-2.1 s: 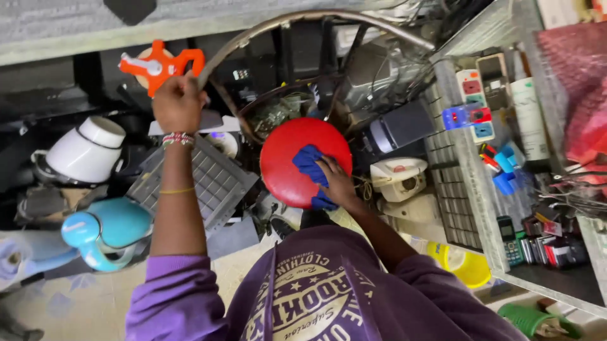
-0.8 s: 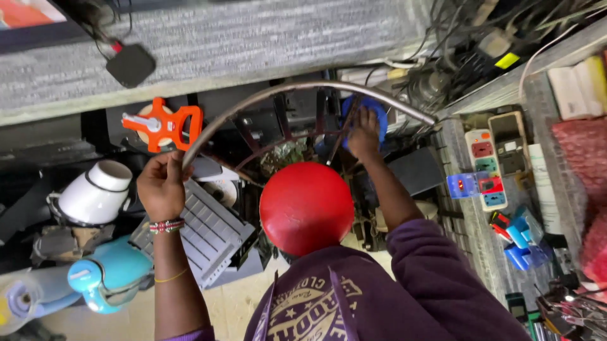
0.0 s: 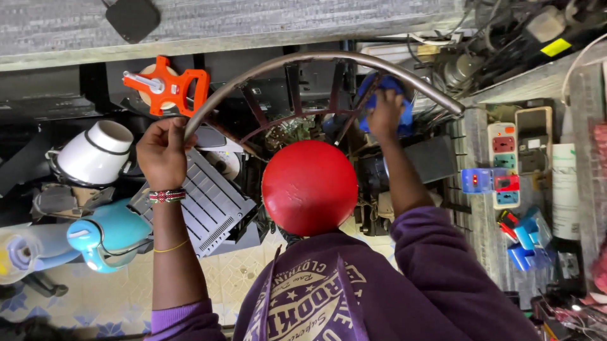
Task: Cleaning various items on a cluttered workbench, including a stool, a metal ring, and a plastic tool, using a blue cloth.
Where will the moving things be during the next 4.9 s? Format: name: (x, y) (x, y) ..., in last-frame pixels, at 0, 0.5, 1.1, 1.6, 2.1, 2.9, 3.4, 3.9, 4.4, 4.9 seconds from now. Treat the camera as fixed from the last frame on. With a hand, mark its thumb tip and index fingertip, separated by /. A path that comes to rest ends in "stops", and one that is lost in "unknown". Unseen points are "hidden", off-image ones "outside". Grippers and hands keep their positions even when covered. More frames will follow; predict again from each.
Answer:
blue cloth: (382, 102) (403, 105) (397, 86) (388, 101) (402, 101) (401, 113) (373, 133) (373, 185) (326, 183) (326, 178)
right hand: (372, 111)/(377, 93) (386, 112)/(395, 95) (370, 85)/(385, 67) (367, 121)/(369, 92) (385, 110)/(392, 91) (378, 120)/(414, 109) (391, 127)/(390, 118) (398, 183)/(385, 160) (309, 220)/(327, 170) (326, 181)/(329, 164)

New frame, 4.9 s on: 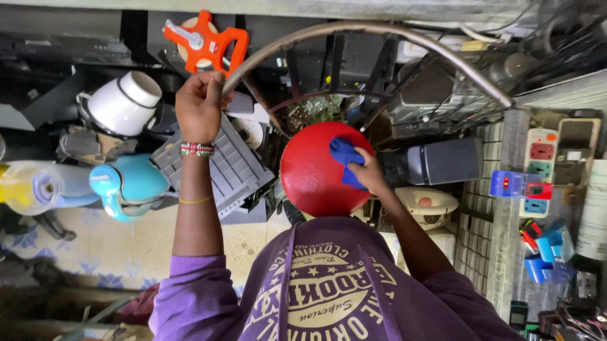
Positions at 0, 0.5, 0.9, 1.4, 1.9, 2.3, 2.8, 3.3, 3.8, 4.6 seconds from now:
blue cloth: (347, 161) outside outside outside outside outside outside outside outside outside
left hand: (218, 73)/(223, 78) (217, 71)/(222, 73) (220, 73)/(224, 71) (216, 80)/(218, 75) (214, 80)/(217, 75) (228, 134)/(255, 138) (301, 171)/(276, 149) (309, 181)/(290, 158) (313, 194)/(286, 148) (318, 192)/(288, 148)
right hand: (347, 164)/(353, 147) outside outside outside (433, 13)/outside outside outside outside outside outside

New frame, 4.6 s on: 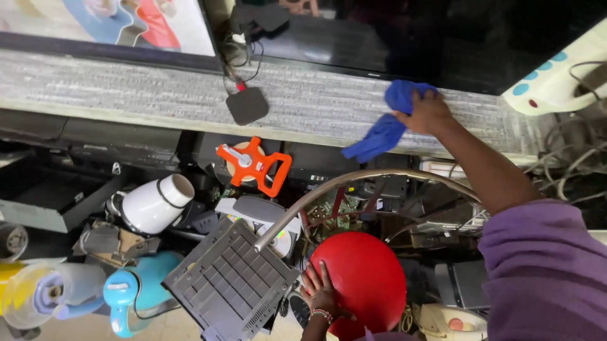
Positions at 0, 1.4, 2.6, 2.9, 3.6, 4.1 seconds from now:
blue cloth: (394, 116) outside (601, 50) (498, 118) (388, 126) (309, 100)
left hand: (355, 320)/(320, 263) (323, 286)/(320, 260) (353, 314)/(319, 262) (350, 324)/(318, 267) (352, 331)/(317, 268) (346, 327)/(314, 266)
right hand: (392, 113)/(414, 91) outside (550, 85)/(588, 44) (538, 78)/(511, 58) (381, 153)/(373, 113) (314, 129)/(293, 100)

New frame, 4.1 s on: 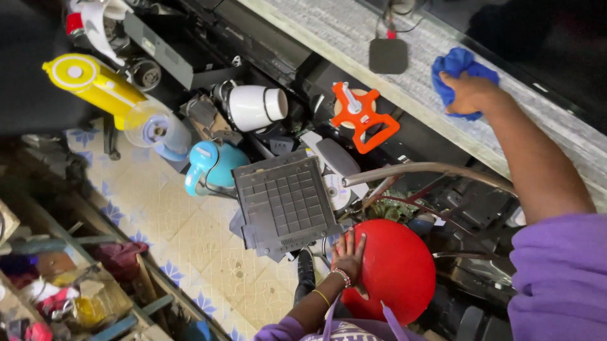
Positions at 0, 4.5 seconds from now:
blue cloth: (459, 78) (399, 72)
left hand: (367, 297)/(363, 232) (285, 299)/(281, 319)
right hand: (445, 109)/(441, 70) (397, 93)/(391, 62)

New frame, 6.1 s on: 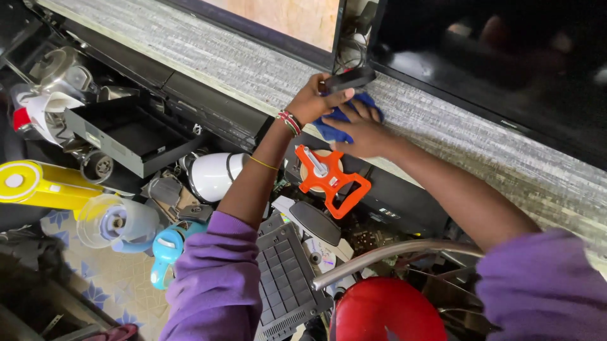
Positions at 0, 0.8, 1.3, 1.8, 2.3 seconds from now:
blue cloth: (347, 117) (359, 97) (342, 121) (325, 124) (471, 176)
small black TV box: (348, 81) (340, 76) (343, 83) (337, 90) (349, 116)
left hand: (351, 91)/(331, 79) (340, 84)/(327, 72) (342, 95)/(328, 75) (340, 103)/(324, 81) (353, 137)/(331, 99)
right hand: (333, 146)/(325, 120) (339, 105)/(350, 79) (326, 153)/(317, 113) (317, 138)/(318, 119) (465, 202)/(462, 171)

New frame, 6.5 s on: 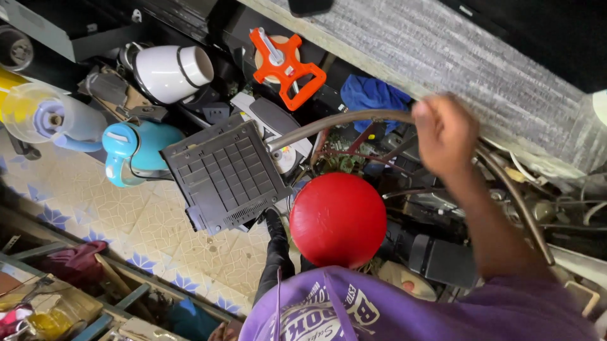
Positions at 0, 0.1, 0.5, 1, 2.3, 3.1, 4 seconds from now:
blue cloth: (373, 99) (373, 99) (373, 99) (373, 98) (363, 95) (340, 97) (329, 199)
right hand: (415, 115)/(410, 119) (378, 173)/(373, 179) (358, 145)/(381, 130) (358, 112)/(384, 102) (342, 108)/(379, 101) (335, 109)/(351, 105) (344, 199)/(348, 192)

